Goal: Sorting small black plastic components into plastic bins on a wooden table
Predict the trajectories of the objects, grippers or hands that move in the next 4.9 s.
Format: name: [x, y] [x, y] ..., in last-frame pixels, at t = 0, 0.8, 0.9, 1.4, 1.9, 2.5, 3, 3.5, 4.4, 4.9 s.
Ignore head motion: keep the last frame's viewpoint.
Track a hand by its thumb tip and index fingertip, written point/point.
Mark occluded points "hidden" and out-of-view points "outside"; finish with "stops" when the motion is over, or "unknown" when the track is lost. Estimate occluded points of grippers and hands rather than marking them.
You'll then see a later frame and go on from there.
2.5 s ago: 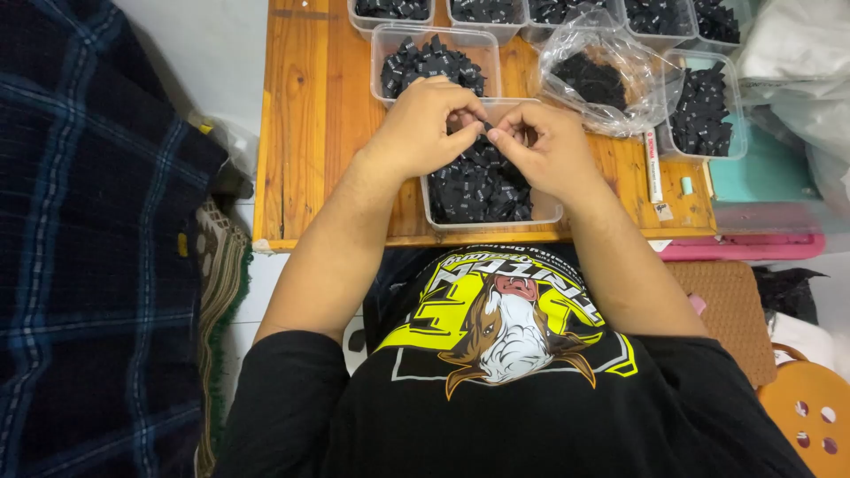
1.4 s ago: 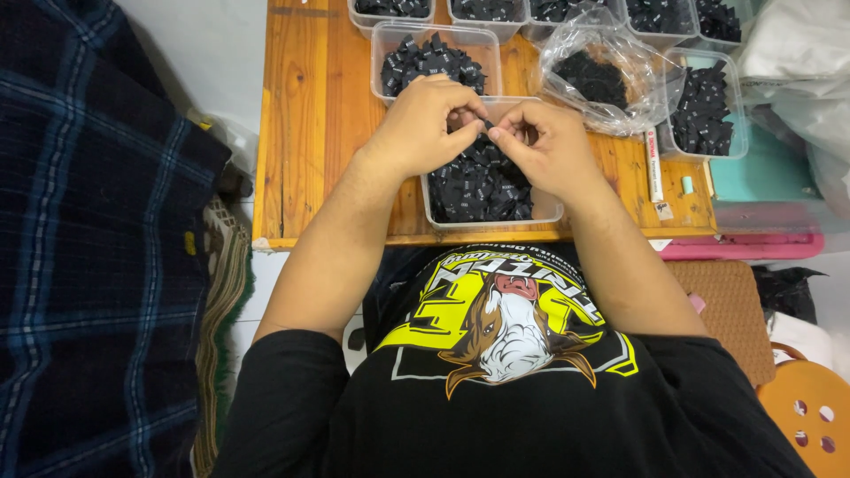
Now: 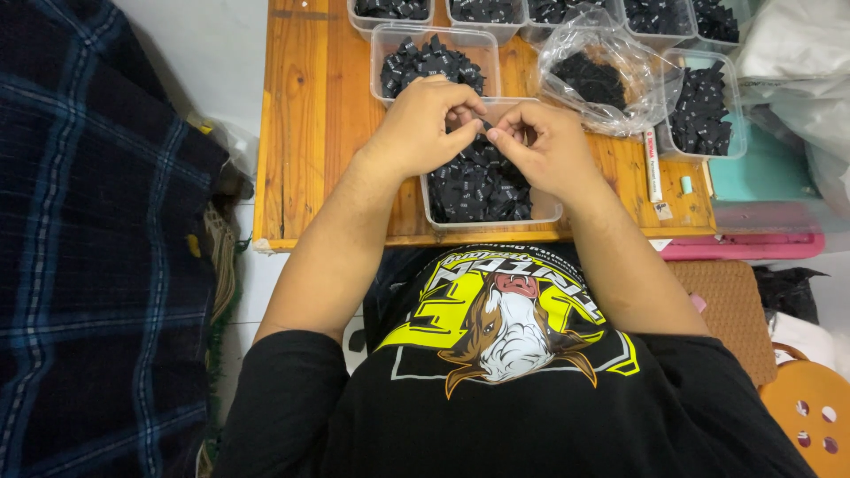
small black label: [485, 125] [484, 126] [484, 126] [485, 128] [486, 129] [486, 129] [487, 130] [485, 111] [489, 105] hidden
left hand: [477, 122]/[483, 121] [470, 121]/[472, 130] [470, 121]/[472, 130] [479, 128]/[479, 128] [480, 130]/[476, 131] [478, 132]/[479, 127] [481, 137]/[484, 132] [472, 107]/[476, 109] [475, 98]/[483, 100] [436, 73]/[445, 71]
right hand: [492, 133]/[499, 137] [491, 134]/[499, 138] [491, 134]/[499, 138] [492, 137]/[497, 136] [493, 137]/[496, 134] [492, 138]/[494, 131] [490, 139]/[494, 134] [485, 180]/[487, 159] [483, 159]/[484, 152] [487, 161]/[482, 160]

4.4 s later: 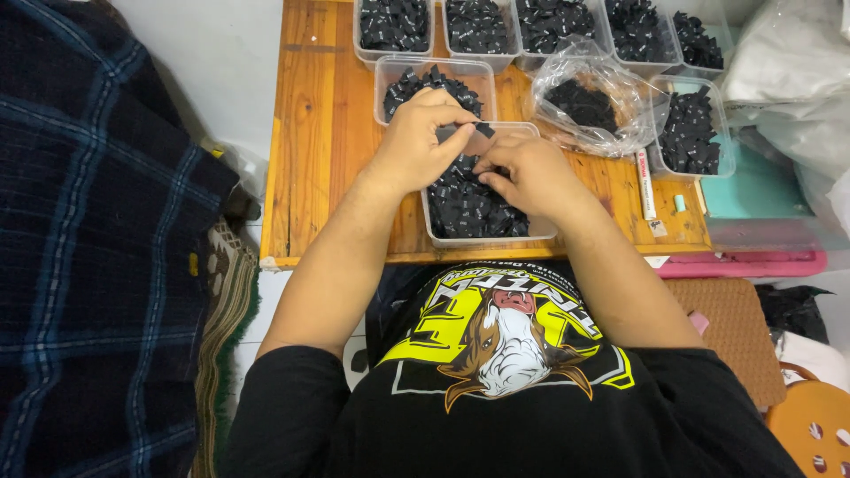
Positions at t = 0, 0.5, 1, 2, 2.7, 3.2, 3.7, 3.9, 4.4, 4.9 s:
small black label: hidden hidden hidden hidden hidden hidden [485, 142] [480, 131] [468, 94] hidden
left hand: [470, 122]/[478, 124] [434, 100]/[443, 98] [414, 99]/[433, 103] [473, 132]/[485, 129] [474, 131]/[476, 132] [440, 99]/[454, 94] [478, 139]/[495, 125] [472, 129]/[488, 112] [464, 96]/[471, 85] [451, 93]/[449, 90]
right hand: [480, 179]/[481, 172] [484, 181]/[480, 180] [485, 184]/[478, 183] [486, 154]/[502, 141] [473, 169]/[495, 133] [477, 185]/[477, 184] [482, 153]/[483, 152] [484, 136]/[484, 134] [465, 170]/[470, 152] [462, 179]/[467, 175]

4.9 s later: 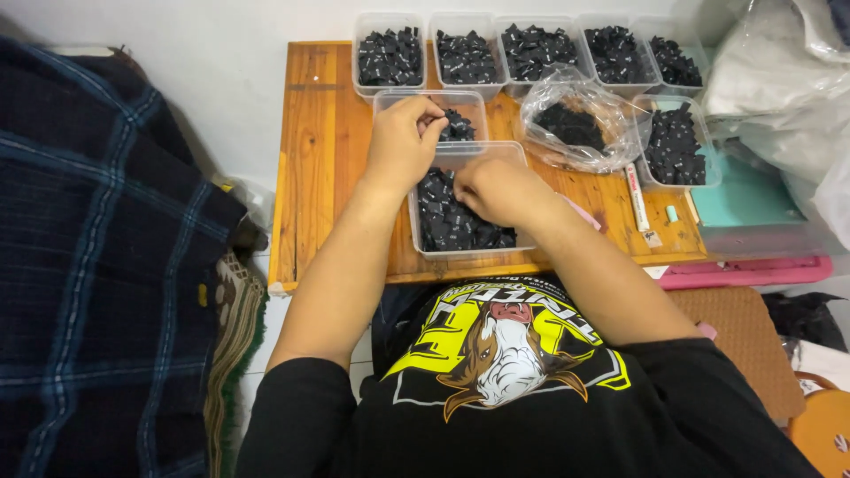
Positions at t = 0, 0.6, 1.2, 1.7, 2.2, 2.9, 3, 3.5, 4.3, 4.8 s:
small black label: hidden [470, 151] [455, 133] hidden hidden hidden hidden hidden hidden hidden
left hand: [444, 120]/[442, 117] [470, 156]/[472, 144] [451, 134]/[458, 131] [446, 139]/[460, 140] [461, 166]/[466, 164] [456, 160]/[458, 159] [459, 160]/[461, 158] [440, 126]/[443, 122] [471, 168]/[469, 150] [461, 158]/[467, 150]
right hand: [459, 198]/[464, 195] [470, 159]/[471, 152] [461, 206]/[467, 199] [459, 199]/[459, 193] [465, 168]/[476, 159] [467, 163]/[470, 158] [468, 164]/[469, 159] [453, 213]/[457, 190] [473, 164]/[469, 157] [471, 161]/[472, 154]

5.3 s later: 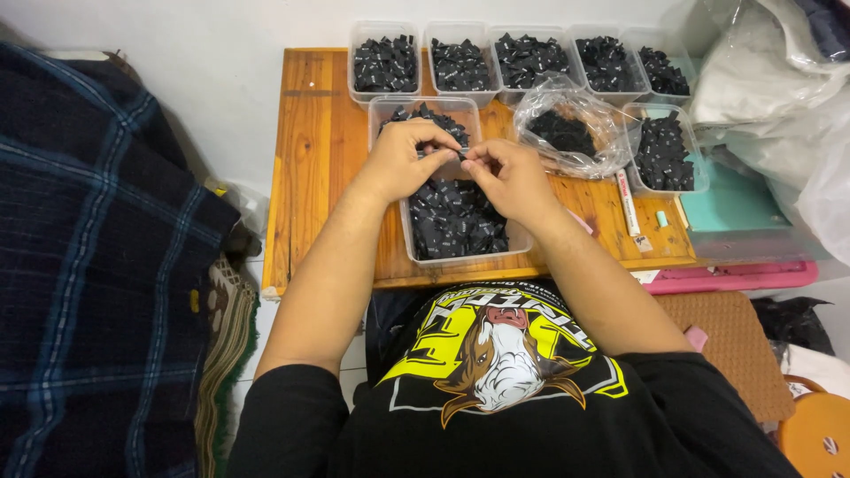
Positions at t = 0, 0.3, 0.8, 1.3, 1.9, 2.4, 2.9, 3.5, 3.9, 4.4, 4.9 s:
small black label: [462, 154] [463, 157] [461, 154] [454, 160] [458, 171] [463, 169] hidden hidden hidden hidden hidden
left hand: [453, 153]/[459, 147] [459, 155]/[465, 149] [455, 160]/[461, 153] [452, 164]/[457, 153] [453, 169]/[464, 166] [465, 179]/[467, 174] [432, 129]/[430, 124] [451, 140]/[457, 124] [457, 167]/[462, 158] [458, 162]/[462, 156] [456, 157]/[454, 152]
right hand: [466, 164]/[465, 159] [464, 165]/[465, 158] [469, 164]/[467, 151] [467, 163]/[464, 152] [458, 177]/[465, 158] [460, 173]/[464, 150] [445, 226]/[441, 195] [446, 203]/[453, 197] [458, 172]/[465, 170] [461, 173]/[465, 166] [458, 183]/[464, 175]

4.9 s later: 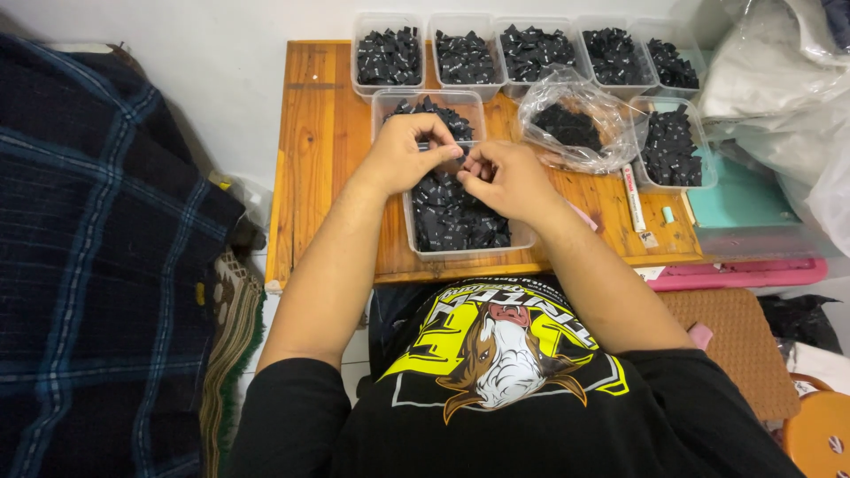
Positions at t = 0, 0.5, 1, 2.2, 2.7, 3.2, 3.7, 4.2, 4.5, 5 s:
left hand: [460, 151]/[458, 145] [465, 163]/[461, 157] [461, 159]/[464, 151] [460, 154]/[460, 146] [464, 162]/[462, 151] [449, 136]/[449, 128] [428, 125]/[425, 122] [460, 159]/[464, 150] [459, 160]/[462, 150] [453, 149]/[461, 145]
right hand: [461, 177]/[468, 169] [466, 164]/[464, 158] [467, 161]/[470, 155] [469, 158]/[471, 154] [469, 157]/[471, 139] [450, 190]/[462, 177] [458, 209]/[459, 203] [463, 165]/[460, 158] [467, 160]/[467, 152] [471, 158]/[471, 145]

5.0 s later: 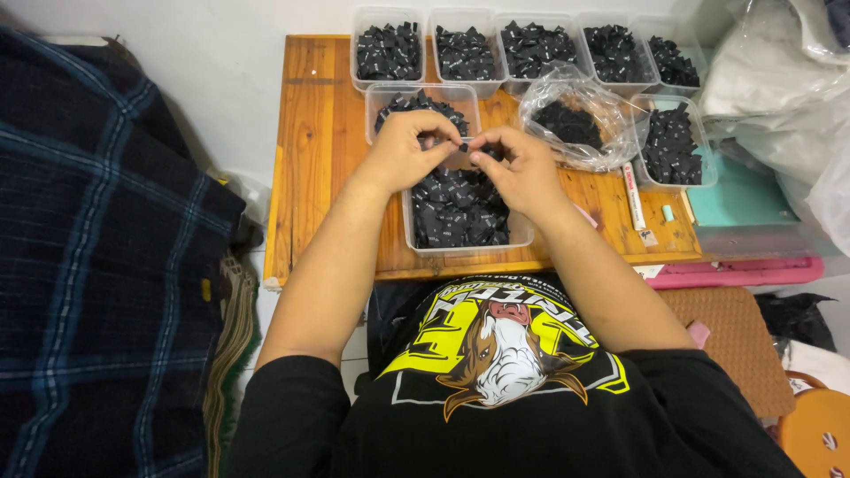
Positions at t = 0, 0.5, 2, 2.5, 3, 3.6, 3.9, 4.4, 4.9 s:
left hand: [454, 146]/[463, 141] [468, 179]/[464, 163] [434, 122]/[441, 106] [461, 154]/[465, 150] [458, 146]/[461, 139] [451, 144]/[466, 143] [451, 145]/[462, 147] [465, 160]/[468, 147] [458, 142]/[465, 135]
right hand: [472, 155]/[472, 141] [470, 158]/[476, 148] [456, 185]/[450, 176] [471, 157]/[466, 140] [472, 153]/[478, 145] [472, 157]/[476, 135] [470, 152]/[470, 136] [472, 151]/[471, 143] [471, 157]/[470, 150]

